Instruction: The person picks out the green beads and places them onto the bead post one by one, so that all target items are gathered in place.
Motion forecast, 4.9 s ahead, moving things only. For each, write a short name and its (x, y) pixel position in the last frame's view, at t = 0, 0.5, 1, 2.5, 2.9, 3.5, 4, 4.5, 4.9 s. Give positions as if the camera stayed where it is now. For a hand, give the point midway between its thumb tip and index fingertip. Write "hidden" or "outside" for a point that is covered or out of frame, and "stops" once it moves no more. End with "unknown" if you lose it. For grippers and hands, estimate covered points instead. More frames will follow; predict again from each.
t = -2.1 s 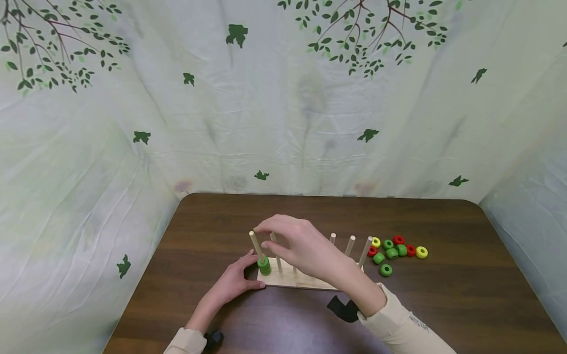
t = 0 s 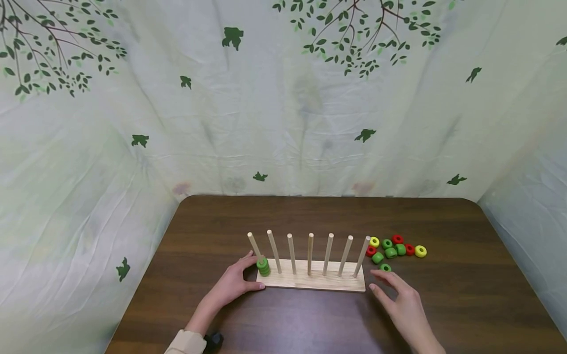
green wooden bead: (385, 267) (385, 267) (383, 269) (373, 274) (363, 276) (337, 277) (310, 273) (291, 267) (273, 253)
right hand: (362, 279) (374, 268) (374, 268) (362, 274) (353, 279) (329, 280) (301, 278) (282, 272) (266, 257)

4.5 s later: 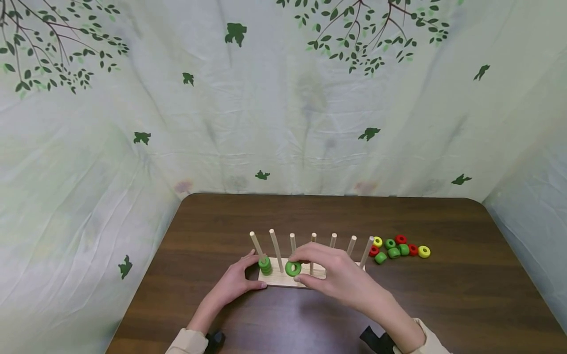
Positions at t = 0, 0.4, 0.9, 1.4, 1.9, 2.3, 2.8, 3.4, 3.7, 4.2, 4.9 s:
green wooden bead: (293, 267) (275, 253) (260, 234) (253, 233) (253, 237) (264, 260) stops
right hand: (285, 272) (268, 257) (251, 236) (245, 233) (243, 238) (244, 236) (255, 260) (285, 283) (303, 291) (332, 294) (365, 279)

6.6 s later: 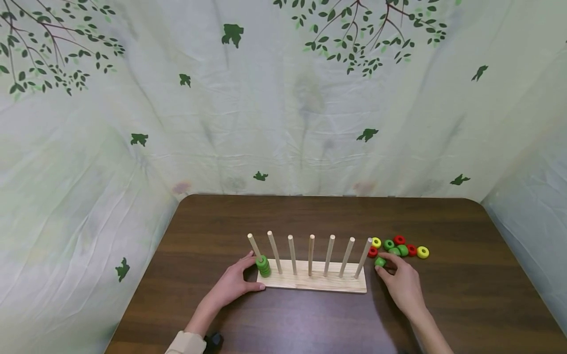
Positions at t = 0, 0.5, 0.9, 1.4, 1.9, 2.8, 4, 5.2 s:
green wooden bead: (380, 263) (381, 272) (374, 281) (358, 283) (333, 279) (276, 259) (251, 236) (261, 258)
right hand: (369, 259) (370, 270) (363, 280) (346, 285) (322, 282) (266, 264) (240, 240) (260, 260)

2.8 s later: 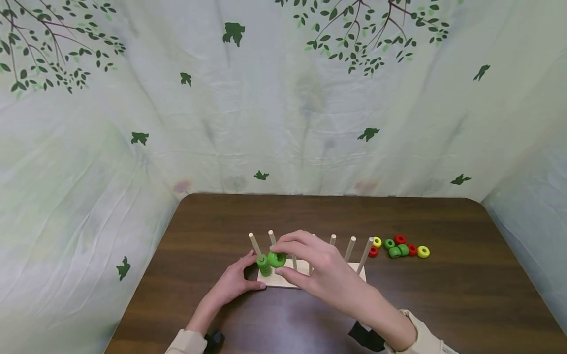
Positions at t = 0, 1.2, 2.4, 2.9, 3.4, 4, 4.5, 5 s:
green wooden bead: (276, 259) (251, 235) (262, 257) stops
right hand: (267, 263) (241, 239) (261, 259) (288, 288) (319, 296) (360, 290) (381, 270) (384, 254)

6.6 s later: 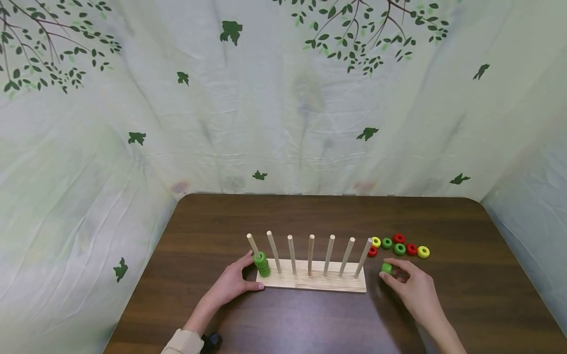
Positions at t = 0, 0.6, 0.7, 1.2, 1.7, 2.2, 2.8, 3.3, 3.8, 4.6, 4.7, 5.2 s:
green wooden bead: (386, 268) (383, 280) (381, 281) (367, 278) (350, 274) (328, 273) (298, 276) (272, 261) (255, 238) (250, 237) (250, 239) (258, 255)
right hand: (373, 267) (370, 281) (368, 282) (355, 279) (336, 278) (315, 277) (287, 280) (260, 266) (245, 242) (239, 241) (239, 243) (242, 239)

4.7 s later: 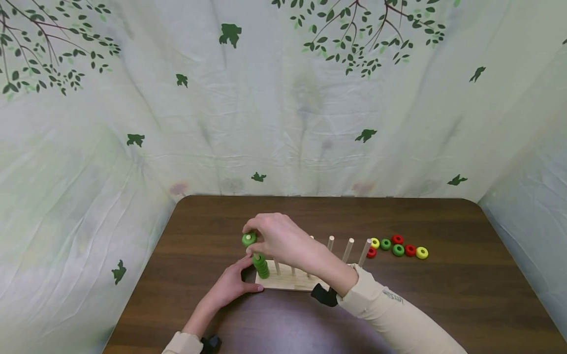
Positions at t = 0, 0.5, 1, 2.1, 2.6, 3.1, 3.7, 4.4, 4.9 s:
green wooden bead: (249, 240) (257, 256) stops
green wooden bead: (398, 250) (398, 250) (398, 250) (398, 250) (398, 250) (398, 250) (398, 250) (396, 251) (395, 262)
right hand: (238, 244) (241, 241) (255, 270) (329, 298) (373, 282) (387, 261) (386, 251) (384, 251) (384, 260)

